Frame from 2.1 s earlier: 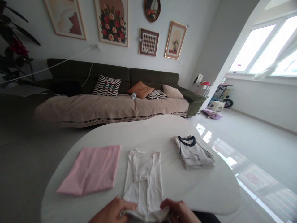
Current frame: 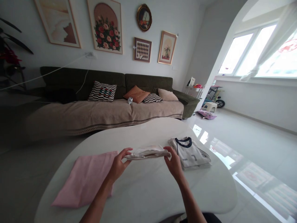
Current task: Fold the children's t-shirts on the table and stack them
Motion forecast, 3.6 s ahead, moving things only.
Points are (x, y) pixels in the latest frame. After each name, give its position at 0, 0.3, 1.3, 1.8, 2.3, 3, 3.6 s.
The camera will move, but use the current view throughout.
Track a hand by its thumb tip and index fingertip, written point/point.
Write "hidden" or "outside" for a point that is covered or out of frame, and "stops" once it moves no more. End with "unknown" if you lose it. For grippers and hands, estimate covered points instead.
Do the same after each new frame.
white t-shirt with colorful print: (148, 153) (149, 175) (160, 194) (160, 193) (168, 193) (197, 155) (194, 149)
left hand: (131, 161)/(132, 152) (136, 181)/(139, 176) (160, 195)/(159, 181) (139, 193)/(139, 182) (151, 194)/(149, 191) (187, 160)/(181, 149) (184, 160)/(177, 153)
right hand: (167, 158)/(164, 152) (164, 188)/(161, 179) (167, 180)/(165, 173) (175, 193)/(177, 186) (178, 193)/(177, 194) (206, 155)/(203, 152) (191, 152)/(191, 145)

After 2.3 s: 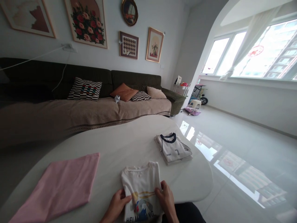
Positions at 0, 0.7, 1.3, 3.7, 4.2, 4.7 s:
white t-shirt with colorful print: (142, 192) (174, 152) (173, 147) stops
pink t-shirt: (60, 188) (60, 188) (60, 188) hidden (139, 137) (132, 173)
left hand: (132, 194)/(131, 191) (168, 155)/(164, 145) (167, 155)/(162, 149) unknown
right hand: (160, 189)/(159, 190) (186, 148)/(185, 146) (174, 147)/(175, 140) unknown

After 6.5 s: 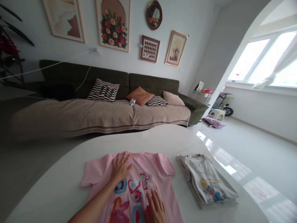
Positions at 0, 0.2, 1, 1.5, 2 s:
right hand: (144, 198)/(145, 185) (144, 172)/(145, 163) (174, 169)/(174, 169) (176, 168)/(176, 169) (170, 164)/(168, 158)

